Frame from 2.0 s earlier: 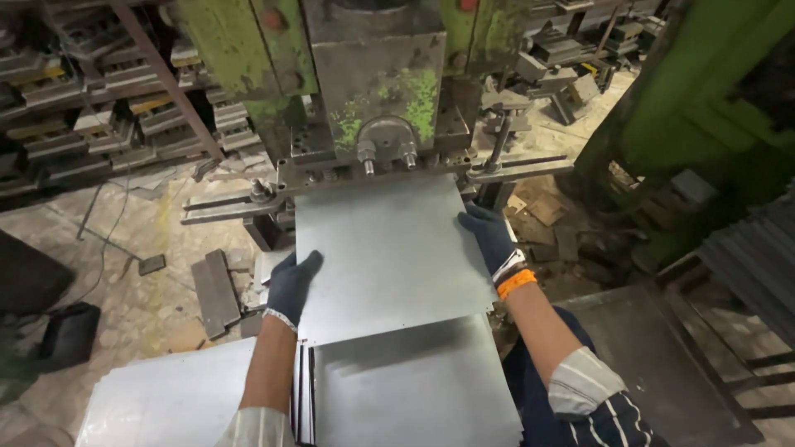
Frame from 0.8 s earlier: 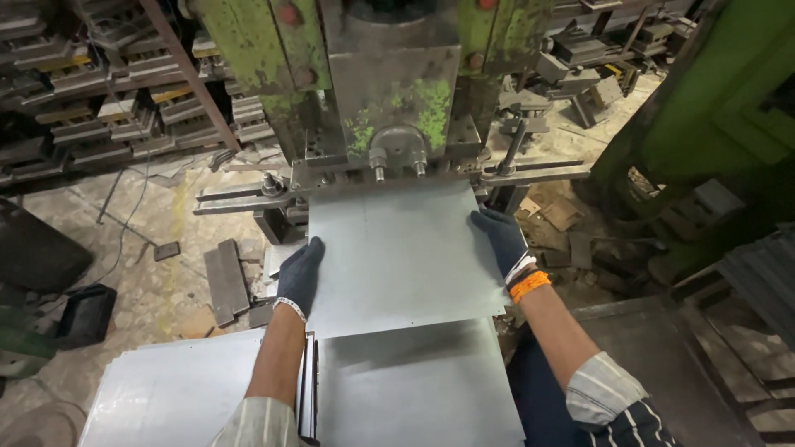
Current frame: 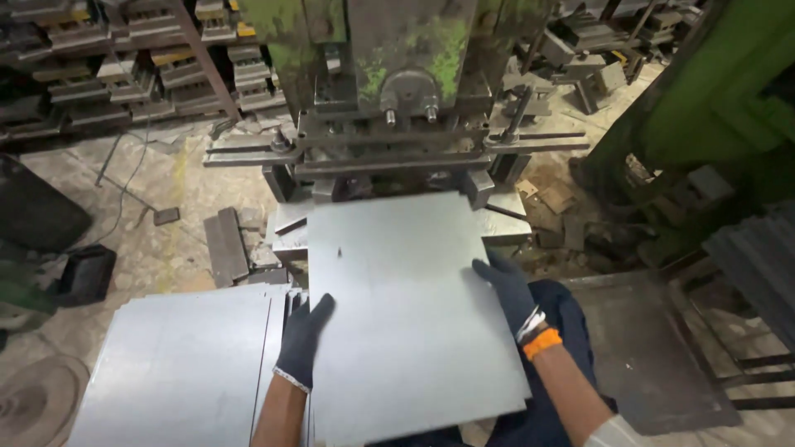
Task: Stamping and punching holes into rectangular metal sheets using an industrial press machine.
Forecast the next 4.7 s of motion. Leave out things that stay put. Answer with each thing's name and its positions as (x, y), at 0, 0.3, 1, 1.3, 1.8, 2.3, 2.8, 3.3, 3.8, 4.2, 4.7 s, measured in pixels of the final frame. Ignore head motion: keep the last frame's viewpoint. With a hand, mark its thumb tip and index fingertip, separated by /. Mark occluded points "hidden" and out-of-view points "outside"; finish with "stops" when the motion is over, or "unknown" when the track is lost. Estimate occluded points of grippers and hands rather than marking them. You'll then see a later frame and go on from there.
rectangular grey metal sheet: (407, 308) (412, 351) stops
rectangular grey metal sheet: (180, 372) (180, 372) (180, 372) (104, 436) (173, 392) (372, 296) (412, 219) (411, 210) (408, 208) (405, 210) (399, 213)
left hand: (332, 298)/(323, 297) (296, 279)/(285, 274) (47, 360)/outside (182, 391)/(142, 395) (174, 360)/(146, 358) (308, 289)/(299, 285) (344, 204)/(330, 202) (341, 193)/(327, 196) stops
right hand: (470, 264)/(482, 250) (490, 265)/(495, 271) (252, 364)/(257, 353) (247, 388)/(260, 389) (242, 333)/(277, 302) (458, 258)/(472, 241) (476, 199)/(486, 188) (467, 184)/(477, 174) (465, 182)/(476, 172) (461, 185)/(469, 177) (461, 178)/(468, 169)

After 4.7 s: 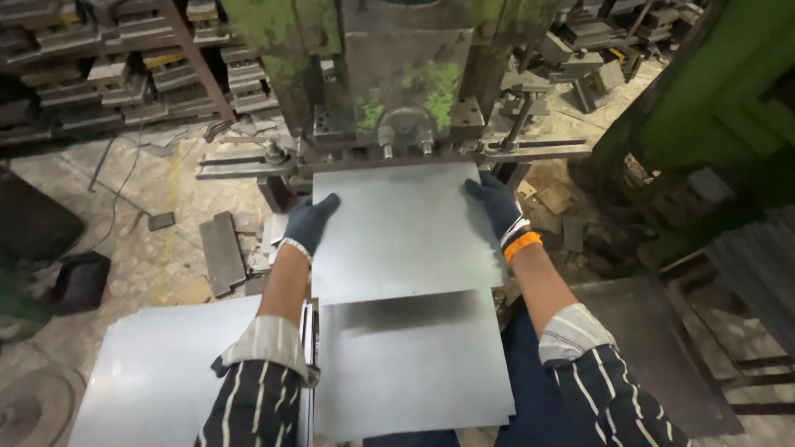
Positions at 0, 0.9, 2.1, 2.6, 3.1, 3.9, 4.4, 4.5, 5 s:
rectangular grey metal sheet: (401, 226) (411, 364) (411, 364) (411, 364) (411, 364) (411, 364) (411, 364) (411, 364) hidden
rectangular grey metal sheet: (168, 375) (168, 375) (230, 398) (392, 285) (408, 227) (405, 228) (402, 233) (402, 233) (409, 320)
left hand: (345, 201)/(327, 202) (192, 309)/(184, 304) (157, 397)/(133, 386) (321, 299)/(312, 282) (342, 212)/(331, 205) (338, 205)/(325, 209) (339, 205)/(326, 209) (339, 205)/(325, 206) (344, 311)/(326, 309)
right hand: (467, 185)/(475, 174) (395, 257)/(396, 253) (279, 356)/(293, 347) (473, 263)/(489, 250) (475, 192)/(480, 183) (474, 187)/(478, 180) (470, 189)/(476, 182) (471, 186)/(477, 179) (483, 282)/(492, 262)

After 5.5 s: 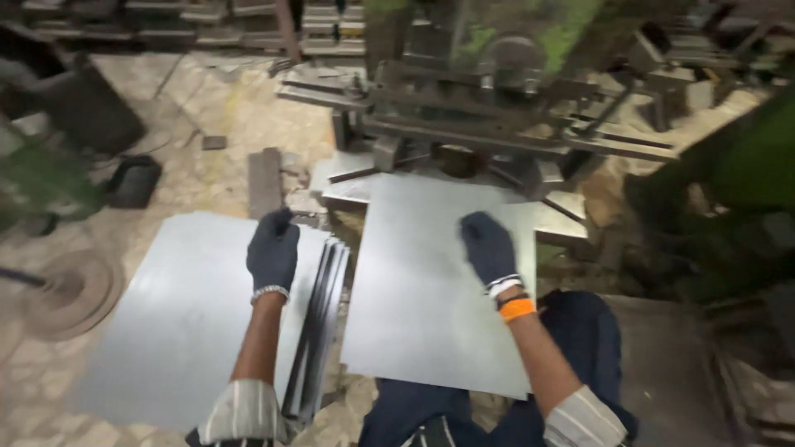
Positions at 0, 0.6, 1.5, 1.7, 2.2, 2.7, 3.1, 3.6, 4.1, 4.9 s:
rectangular grey metal sheet: (193, 317) (206, 327) (398, 241) (464, 215) (496, 168) (503, 157) (502, 155) (492, 155) (468, 245) (482, 284)
left hand: (290, 226)/(284, 212) (227, 318)/(184, 317) (315, 255)/(315, 248) (391, 219)/(377, 209) (417, 159)/(398, 157) (422, 148)/(399, 152) (415, 149)/(396, 152) (415, 144)/(395, 144) (399, 238)/(374, 234) (148, 233)/(118, 214)
right hand: (461, 230)/(460, 222) (314, 342)/(296, 335) (477, 225)/(492, 214) (531, 215)/(550, 208) (536, 161)/(545, 155) (541, 156)/(548, 150) (536, 157)/(542, 150) (535, 156)/(543, 149) (533, 226)/(538, 222) (305, 255)/(316, 252)

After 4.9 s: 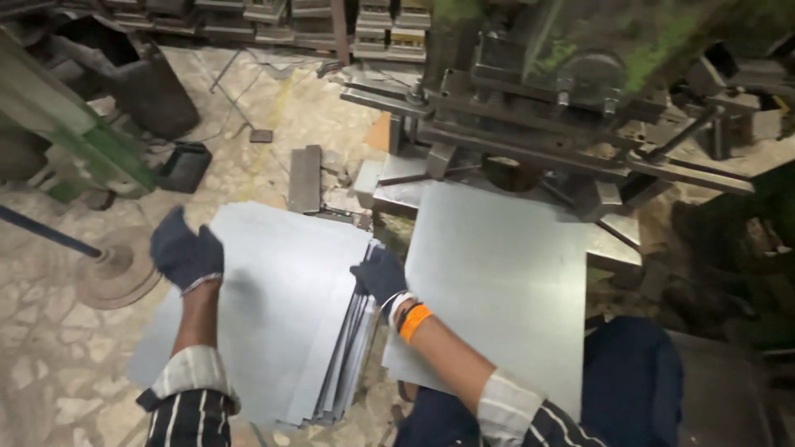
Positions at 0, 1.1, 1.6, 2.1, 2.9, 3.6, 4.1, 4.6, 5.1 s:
rectangular grey metal sheet: (255, 310) (434, 257) (516, 253) (524, 214) (527, 200) (521, 201) (513, 206) (514, 223) (494, 330)
left hand: (206, 231)/(182, 210) (348, 255)/(351, 243) (454, 238)/(437, 228) (446, 199)/(437, 176) (469, 164)/(449, 160) (464, 166)/(443, 163) (458, 166)/(437, 163) (458, 203)/(431, 195) (378, 253)/(373, 245)
right hand: (355, 266)/(365, 265) (523, 243)/(537, 234) (599, 263)/(611, 252) (610, 210)/(612, 201) (606, 180)/(616, 175) (600, 185)/(609, 178) (594, 183)/(603, 178) (598, 219)/(605, 209) (570, 264)/(568, 267)

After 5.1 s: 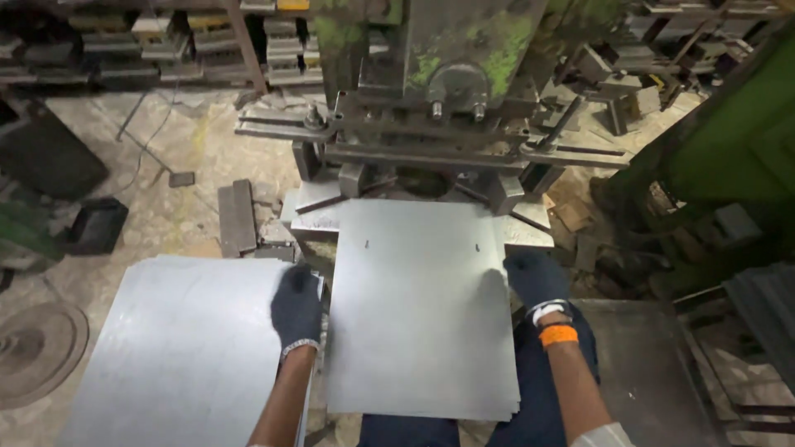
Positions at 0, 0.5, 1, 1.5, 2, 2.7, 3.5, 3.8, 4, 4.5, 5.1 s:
rectangular grey metal sheet: (186, 350) (186, 350) (208, 357) (338, 290) (457, 225) (459, 203) (455, 200) (454, 204) (451, 207) (433, 302) (447, 331)
left hand: (317, 276)/(312, 267) (123, 275)/(111, 260) (220, 340)/(177, 337) (286, 302)/(256, 296) (385, 219)/(369, 211) (391, 179)/(375, 177) (394, 169)/(378, 172) (400, 165)/(379, 171) (399, 177)/(379, 184) (349, 284)/(342, 278) (99, 284)/(83, 275)
right hand: (508, 258)/(508, 261) (305, 300)/(308, 295) (298, 368)/(288, 359) (423, 256)/(430, 248) (530, 221)/(538, 215) (520, 180)/(532, 174) (521, 174)/(531, 169) (522, 172)/(529, 165) (521, 190)/(528, 177) (511, 261)/(520, 272) (303, 310)/(303, 306)

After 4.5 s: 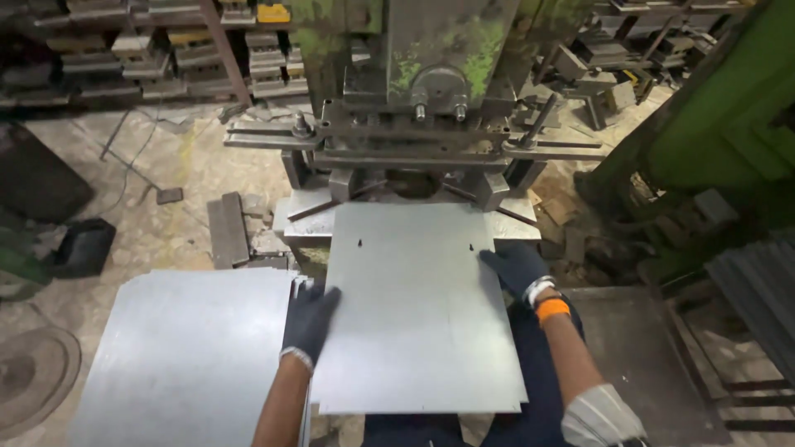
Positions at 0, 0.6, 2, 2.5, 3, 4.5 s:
rectangular grey metal sheet: (416, 304) (431, 332) (431, 332) (431, 332) (431, 332) hidden
rectangular grey metal sheet: (186, 360) (186, 360) (428, 243) (426, 203) (430, 200) (426, 318)
left hand: (331, 294)/(324, 288) (72, 316)/(54, 308) (360, 254)/(348, 245) (364, 186)/(348, 189) (372, 181)/(356, 186) (348, 326)/(334, 296)
right hand: (487, 257)/(497, 268) (286, 324)/(286, 319) (496, 239)/(507, 229) (491, 179)/(497, 171) (492, 178)/(499, 171) (495, 301)/(496, 285)

